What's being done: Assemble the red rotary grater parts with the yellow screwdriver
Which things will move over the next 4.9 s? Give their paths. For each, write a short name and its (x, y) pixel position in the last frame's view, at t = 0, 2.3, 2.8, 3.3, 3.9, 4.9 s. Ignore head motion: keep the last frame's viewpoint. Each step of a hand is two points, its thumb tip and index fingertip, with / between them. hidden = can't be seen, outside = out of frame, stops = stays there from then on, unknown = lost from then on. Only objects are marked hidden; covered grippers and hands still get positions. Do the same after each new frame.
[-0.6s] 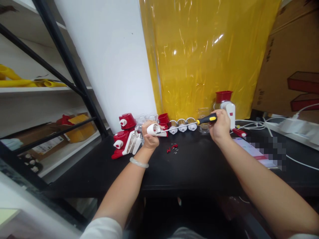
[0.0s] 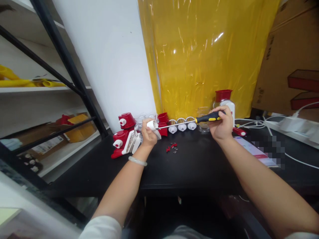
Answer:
yellow and black screwdriver: (194, 121) (191, 120) (192, 121) (191, 123) (191, 128) (189, 124)
white crank handle with red grip: (156, 130) hidden (157, 137) (157, 141) (157, 139) (156, 142)
right hand: (220, 110)/(217, 113) (210, 107)/(207, 114) (206, 108)/(207, 116) (204, 111)/(206, 118) (203, 122)/(203, 127) (201, 115)/(205, 121)

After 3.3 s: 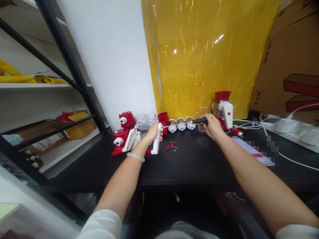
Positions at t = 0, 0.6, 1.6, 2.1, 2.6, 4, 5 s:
yellow and black screwdriver: (190, 122) (190, 128) (189, 124) (188, 129) (189, 127) (188, 128) (188, 130)
left hand: (159, 119)/(162, 129) (162, 120)/(162, 126) (158, 121)/(161, 129) (157, 121)/(159, 123) stops
right hand: (203, 111)/(205, 118) (201, 122)/(202, 127) (200, 115)/(204, 121) (198, 122)/(197, 131) (201, 121)/(202, 128) (198, 123)/(199, 130) (197, 123)/(198, 132)

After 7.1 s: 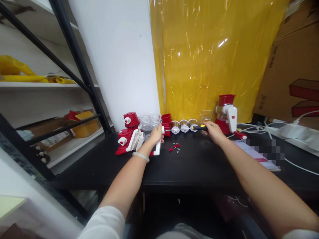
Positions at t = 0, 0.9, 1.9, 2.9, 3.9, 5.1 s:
white crank handle with red grip: (159, 143) (158, 141) (159, 137) (161, 133) (163, 134) (160, 134)
right hand: (201, 120)/(204, 127) (206, 121)/(207, 128) (203, 125)/(204, 132) (201, 128)/(203, 133) (203, 128)/(203, 132) (201, 122)/(204, 129)

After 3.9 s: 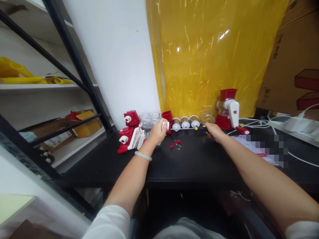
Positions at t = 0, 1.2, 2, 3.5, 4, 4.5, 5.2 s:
yellow and black screwdriver: (194, 129) (194, 125) (192, 127) (197, 118) (197, 117) (196, 119) (194, 122)
white crank handle with red grip: (163, 131) (160, 132) (159, 132) hidden hidden (158, 125) (161, 139)
right hand: (204, 124)/(204, 128) (201, 118)/(205, 125) (201, 118)/(203, 126) (213, 109)/(213, 112) (210, 110)/(210, 110) (210, 108)/(208, 113) (206, 115)/(207, 118)

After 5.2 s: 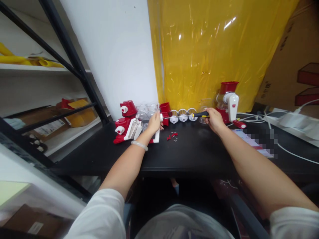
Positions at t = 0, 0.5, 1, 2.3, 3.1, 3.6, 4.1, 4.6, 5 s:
left hand: (160, 110)/(163, 117) (161, 115)/(163, 122) (164, 116)/(163, 121) (165, 120)/(162, 121) stops
right hand: (204, 109)/(205, 112) (201, 112)/(202, 118) (201, 112)/(203, 118) unknown

